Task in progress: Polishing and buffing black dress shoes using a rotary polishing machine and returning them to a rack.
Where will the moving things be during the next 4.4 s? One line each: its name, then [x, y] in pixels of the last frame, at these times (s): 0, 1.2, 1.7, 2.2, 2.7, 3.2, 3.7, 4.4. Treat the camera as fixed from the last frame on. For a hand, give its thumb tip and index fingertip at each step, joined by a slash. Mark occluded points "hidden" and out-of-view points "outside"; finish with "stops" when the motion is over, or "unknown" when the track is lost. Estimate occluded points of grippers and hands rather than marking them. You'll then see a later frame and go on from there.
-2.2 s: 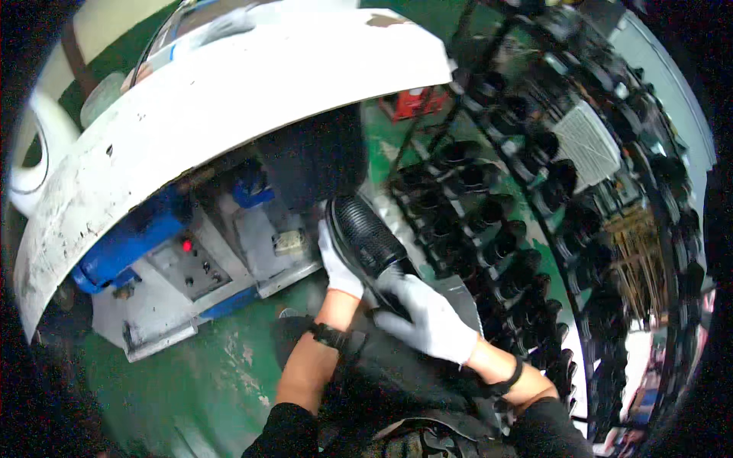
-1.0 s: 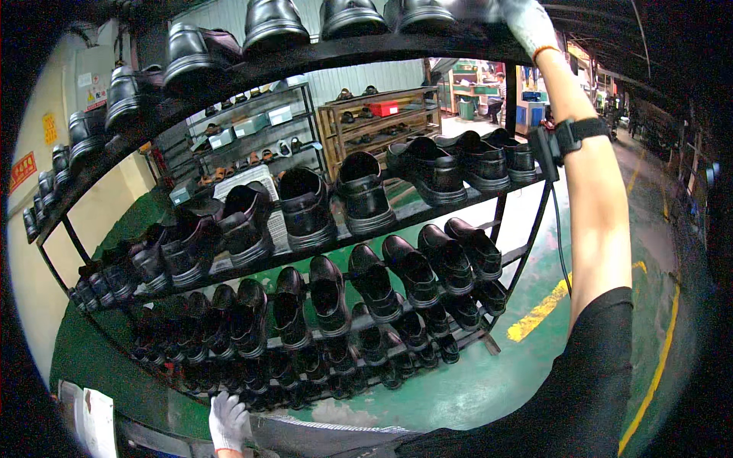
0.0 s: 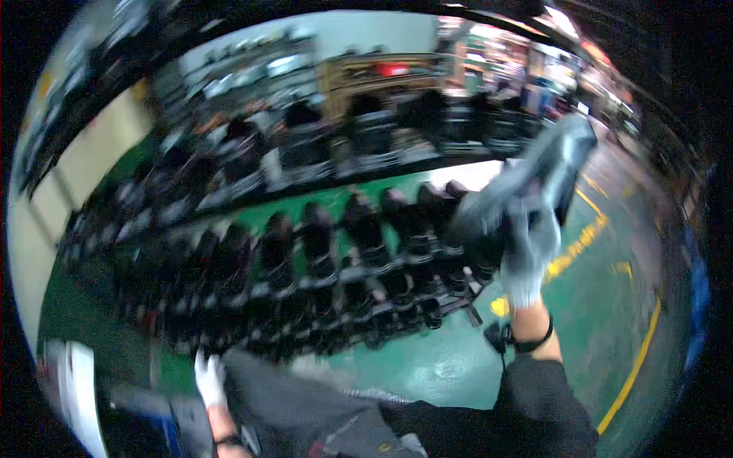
black leather dress shoe: [529, 183] [197, 441] [200, 443] [189, 445] [206, 448] [195, 444] [195, 443] [171, 457]
left hand: [217, 358]/[208, 349] [171, 455]/[176, 436] outside/[174, 452] [167, 455]/[170, 445] [168, 456]/[180, 445] [176, 447]/[176, 434] [177, 439]/[173, 433] outside
right hand: [509, 203]/[513, 203] [169, 420]/[169, 434] [184, 422]/[180, 420] [175, 426]/[164, 418] [172, 425]/[165, 422] [165, 404]/[157, 402] [184, 412]/[180, 412] [174, 447]/[159, 441]

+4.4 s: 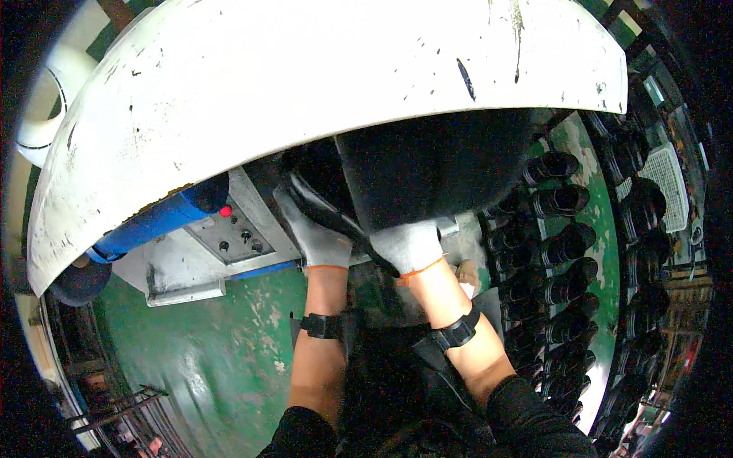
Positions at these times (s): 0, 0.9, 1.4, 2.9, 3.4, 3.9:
black leather dress shoe: [330, 200] [448, 196] [434, 235] hidden hidden hidden
left hand: [279, 192]/[299, 162] [381, 190]/[394, 177] [363, 230]/[410, 205] unknown
right hand: [364, 212]/[361, 176] [444, 207]/[443, 193] [393, 241]/[428, 217] unknown

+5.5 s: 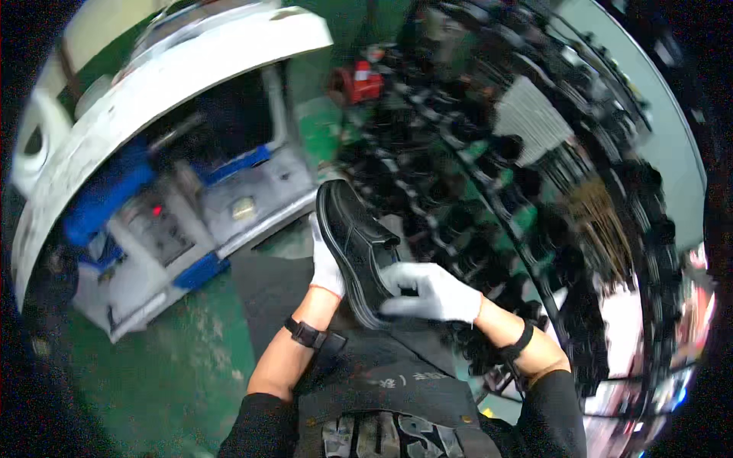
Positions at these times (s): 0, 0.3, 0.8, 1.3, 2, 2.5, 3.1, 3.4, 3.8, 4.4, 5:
black leather dress shoe: [359, 252] [293, 226] [263, 208] [257, 216] [253, 210] [253, 214] [266, 195] [232, 189] [203, 187] [273, 199] [281, 166]
left hand: [317, 216]/[358, 208] [245, 206]/[273, 191] [215, 189]/[236, 178] [202, 182]/[210, 179] [215, 185]/[230, 178] [224, 183]/[248, 174] [254, 179]/[254, 171] [218, 171]/[228, 159] [182, 183]/[193, 168] [260, 193]/[247, 180] [279, 194]/[262, 173]
right hand: [387, 310]/[391, 294] [311, 212]/[294, 211] [266, 164]/[245, 171] [286, 186]/[282, 182] [260, 173]/[249, 158] [273, 150]/[264, 150] [288, 160]/[281, 152] [270, 175]/[264, 167] [243, 189]/[232, 170] [266, 159]/[265, 142] [255, 158]/[258, 140]

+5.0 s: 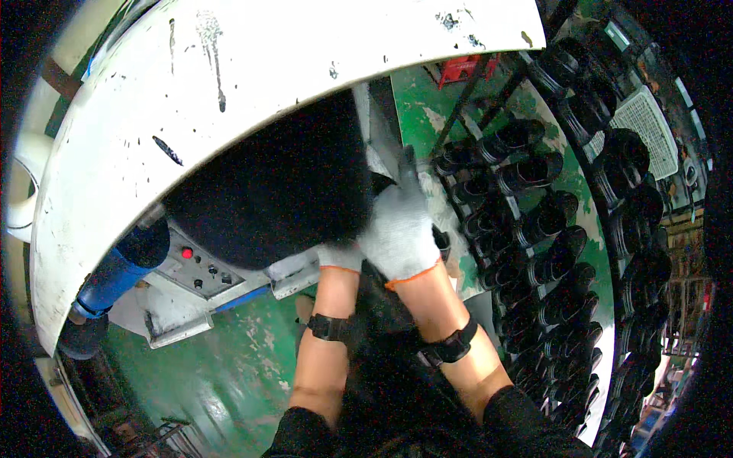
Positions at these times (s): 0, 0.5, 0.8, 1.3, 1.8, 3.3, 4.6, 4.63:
black leather dress shoe: [387, 200] [371, 246] [384, 257] [459, 307] hidden hidden hidden hidden
left hand: [373, 219]/[353, 190] [337, 219]/[364, 194] [324, 220]/[388, 199] [387, 278]/[492, 260] [627, 441]/[640, 409] [554, 377]/[558, 376] [275, 212]/[307, 192] [275, 210]/[306, 191]
right hand: [349, 203]/[355, 167] [345, 267]/[345, 235] [414, 272]/[389, 245] [465, 435]/[482, 421] unknown

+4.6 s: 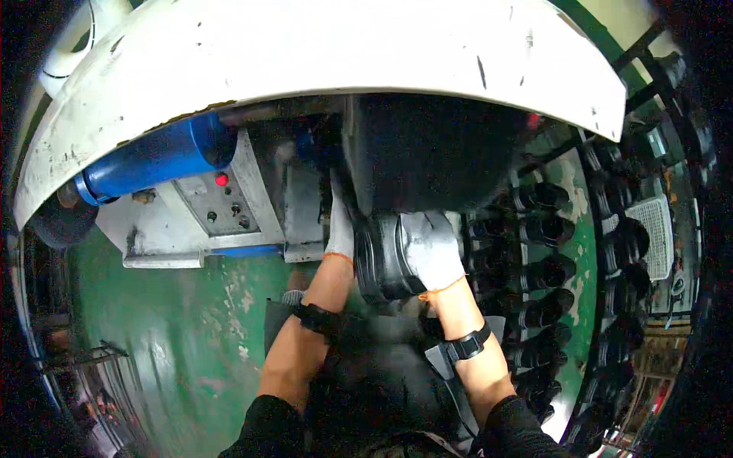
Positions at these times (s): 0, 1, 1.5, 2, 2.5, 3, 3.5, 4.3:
black leather dress shoe: [384, 252] [364, 232] [383, 262] [359, 258] [364, 230] [318, 189] [393, 246] [433, 216]
left hand: [334, 173]/[363, 168] [326, 170]/[361, 168] [330, 172]/[349, 180] [349, 188]/[368, 187] [339, 182]/[364, 169] [292, 171]/[316, 153] [335, 182]/[360, 167] [387, 191]/[383, 171]
right hand: [405, 231]/[400, 213] [403, 218]/[405, 191] [417, 180]/[420, 164] [438, 187]/[423, 173] [446, 213]/[436, 198] [373, 220]/[368, 186] [406, 192]/[416, 161] [419, 189]/[417, 197]

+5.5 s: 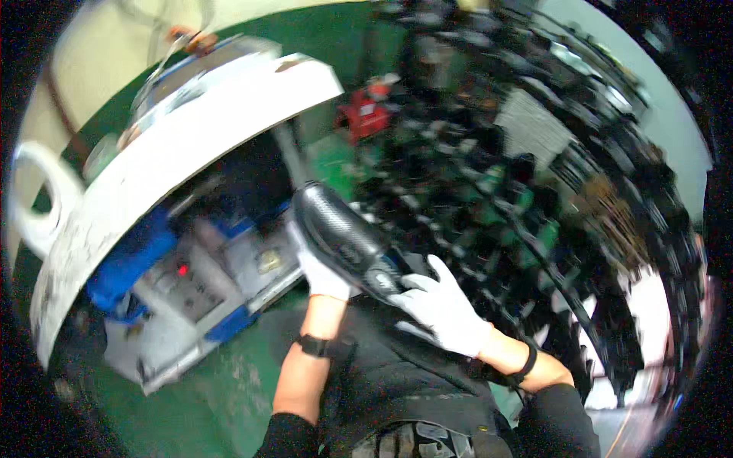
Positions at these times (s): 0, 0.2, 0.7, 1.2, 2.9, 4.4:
black leather dress shoe: [349, 240] [439, 244] hidden hidden hidden hidden
black leather dress shoe: hidden hidden [691, 300] [691, 300] [266, 254] [265, 263]
left hand: [289, 222]/[331, 200] [368, 203]/[409, 185] [551, 254]/[567, 270] [497, 260]/[513, 273] [228, 238]/[245, 227] [238, 240]/[251, 233]
right hand: [401, 316]/[393, 291] [467, 327]/[475, 319] unknown

